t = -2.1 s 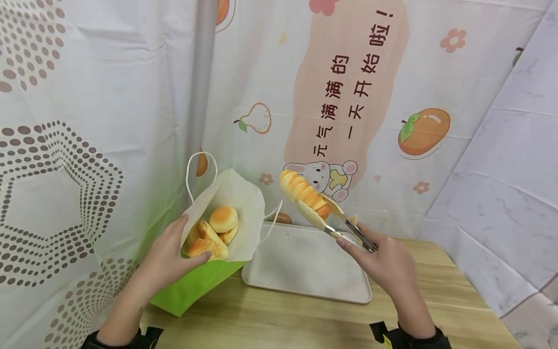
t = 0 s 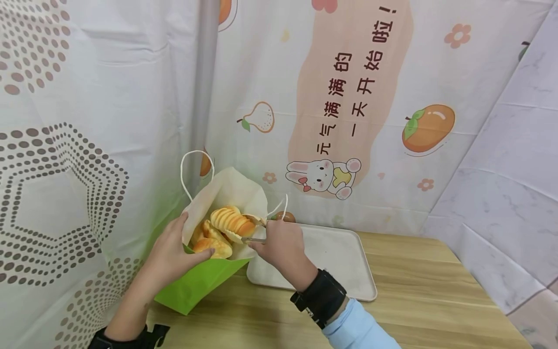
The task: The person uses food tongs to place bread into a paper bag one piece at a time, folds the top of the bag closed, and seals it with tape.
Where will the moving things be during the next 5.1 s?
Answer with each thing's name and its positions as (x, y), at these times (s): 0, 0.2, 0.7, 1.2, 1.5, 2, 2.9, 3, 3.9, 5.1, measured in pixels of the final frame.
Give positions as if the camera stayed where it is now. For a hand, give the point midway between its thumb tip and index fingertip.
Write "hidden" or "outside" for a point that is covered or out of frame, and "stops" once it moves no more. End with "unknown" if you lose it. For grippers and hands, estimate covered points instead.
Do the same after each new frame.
green paper bag: (212, 257) (210, 258) (207, 255) (221, 249) (227, 249) (237, 248) (227, 239) (228, 240) (224, 233) (224, 233)
food tongs with cream tips: (253, 233) (252, 233) (259, 226) (280, 220) (289, 220) (305, 218) (304, 232) (308, 232) (387, 271) (377, 251)
striped spiral bread roll: (232, 222) (229, 223) (226, 227) (250, 220) stops
left hand: (202, 232) (198, 231) (194, 227) (212, 222) (221, 221) (230, 220) (210, 212) (209, 211) (199, 223) (281, 306)
right hand: (263, 246) (263, 245) (268, 238) (287, 233) (298, 233) (312, 230) (315, 238) (319, 239) (397, 289) (390, 270)

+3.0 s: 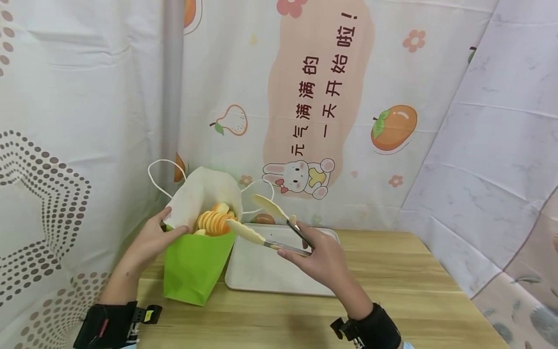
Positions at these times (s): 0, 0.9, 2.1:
food tongs with cream tips: (281, 233) (360, 266) (353, 248)
left hand: (180, 217) (167, 230) (256, 309)
right hand: (292, 238) (370, 283) (365, 265)

